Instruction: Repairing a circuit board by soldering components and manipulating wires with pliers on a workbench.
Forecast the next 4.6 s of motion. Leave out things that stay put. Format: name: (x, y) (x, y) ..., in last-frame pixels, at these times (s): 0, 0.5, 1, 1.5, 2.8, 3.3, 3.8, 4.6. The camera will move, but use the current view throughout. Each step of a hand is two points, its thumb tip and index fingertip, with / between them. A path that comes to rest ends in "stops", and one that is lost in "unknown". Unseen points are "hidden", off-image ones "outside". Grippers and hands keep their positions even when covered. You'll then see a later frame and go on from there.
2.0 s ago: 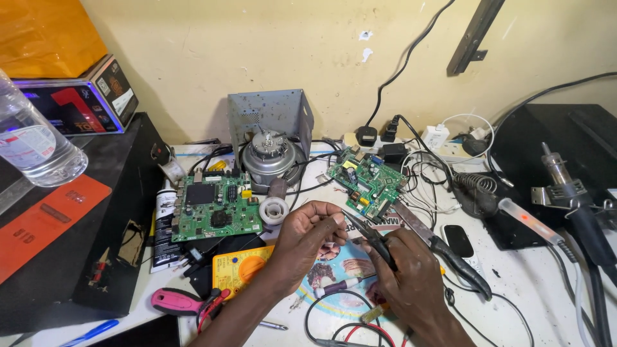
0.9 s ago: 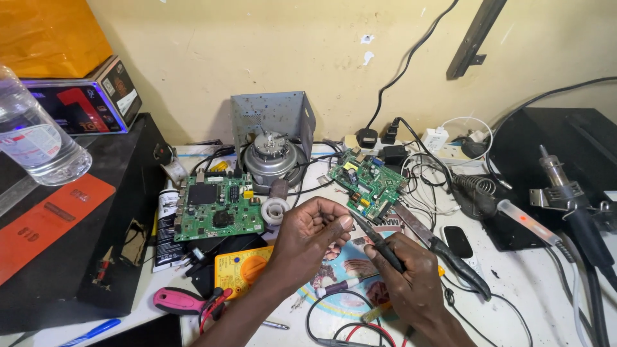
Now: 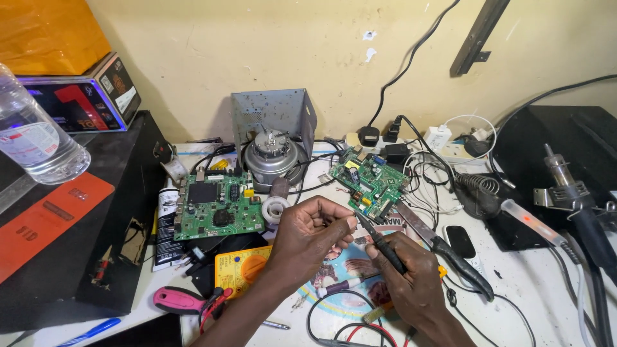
left hand: (356, 220)/(352, 219) (356, 222)/(355, 220) (357, 220)/(354, 221) (355, 221)/(354, 222) (359, 219)/(359, 216) (359, 221)/(357, 217) (360, 219)/(361, 217) (359, 217)/(352, 206)
right hand: (372, 250)/(377, 265) (373, 252)/(395, 275) (376, 248)/(383, 267) (373, 250)/(392, 274) (374, 250)/(390, 273) (374, 250)/(391, 272) (376, 251)/(375, 249) (362, 255)/(361, 275)

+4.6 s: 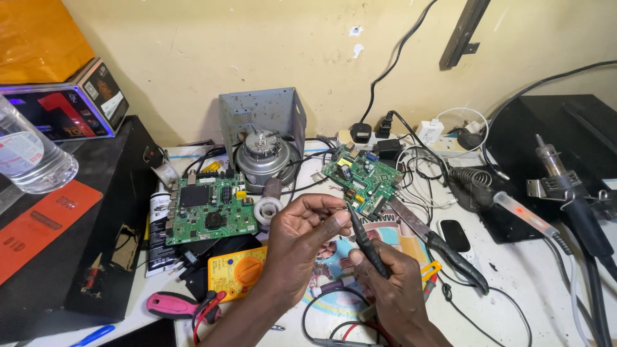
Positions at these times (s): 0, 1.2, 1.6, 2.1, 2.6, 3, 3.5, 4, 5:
black-handled needle-nose pliers: (366, 245) (375, 242) (376, 240) (375, 243) (381, 241) (381, 240) (376, 241) stops
left hand: (348, 216)/(341, 204) (343, 221)/(331, 207) (340, 219)/(326, 203) (341, 221)/(329, 204) (344, 221)/(345, 221) (344, 219)/(344, 222) (340, 216)/(342, 212) (340, 217)/(342, 223) (333, 218)/(338, 223)
right hand: (354, 254)/(354, 273) (362, 249)/(377, 266) (366, 247)/(374, 262) (366, 249)/(384, 268) (370, 247)/(398, 270) (369, 247)/(396, 270) (366, 249)/(391, 271) (366, 249)/(394, 271) (363, 250)/(384, 271)

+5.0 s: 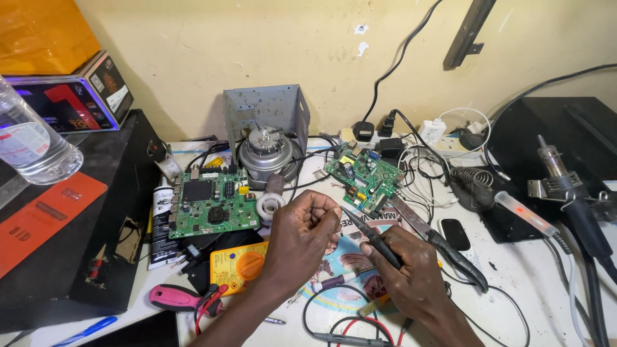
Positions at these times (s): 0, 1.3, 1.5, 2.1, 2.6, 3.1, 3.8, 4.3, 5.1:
black-handled needle-nose pliers: (376, 241) (386, 229) (388, 227) (389, 224) (398, 217) (401, 219) (372, 235) stops
small thin wire piece: (340, 208) (301, 200) (309, 204) (335, 219) (363, 235) (366, 236) (342, 206) stops
left hand: (336, 214)/(340, 218) (317, 234)/(320, 231) (329, 237)/(344, 226) (345, 234)/(344, 237) (363, 241)/(360, 233) (365, 242)/(363, 241) (341, 213)/(337, 210) stops
right hand: (365, 246)/(385, 267) (379, 236)/(389, 247) (379, 237)/(389, 243) (375, 236)/(384, 255) (368, 242)/(374, 237) (370, 240)/(375, 235) (362, 240)/(373, 264) (364, 240)/(374, 264) (366, 242)/(369, 255)

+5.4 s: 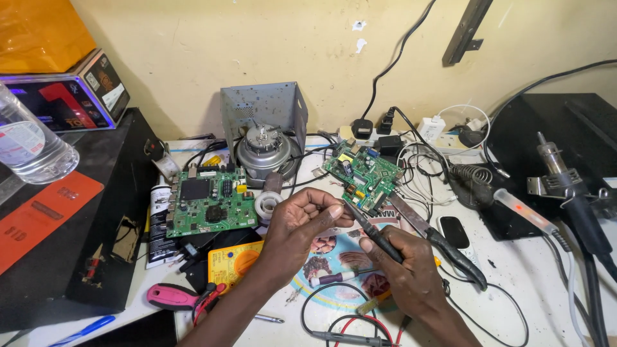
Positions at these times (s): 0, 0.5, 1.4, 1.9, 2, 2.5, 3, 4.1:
left hand: (340, 210)/(340, 209) (341, 210)/(342, 208) (341, 215)/(337, 218) (345, 216)/(339, 216) (344, 214)/(339, 215) (343, 215)/(337, 214) (345, 216)/(339, 214) (336, 210)/(344, 189)
right hand: (365, 242)/(386, 265) (365, 241)/(372, 262) (366, 244)/(392, 265) (367, 244)/(387, 264) (369, 241)/(385, 261) (367, 241)/(390, 264) (369, 243)/(389, 264) (374, 235)/(382, 254)

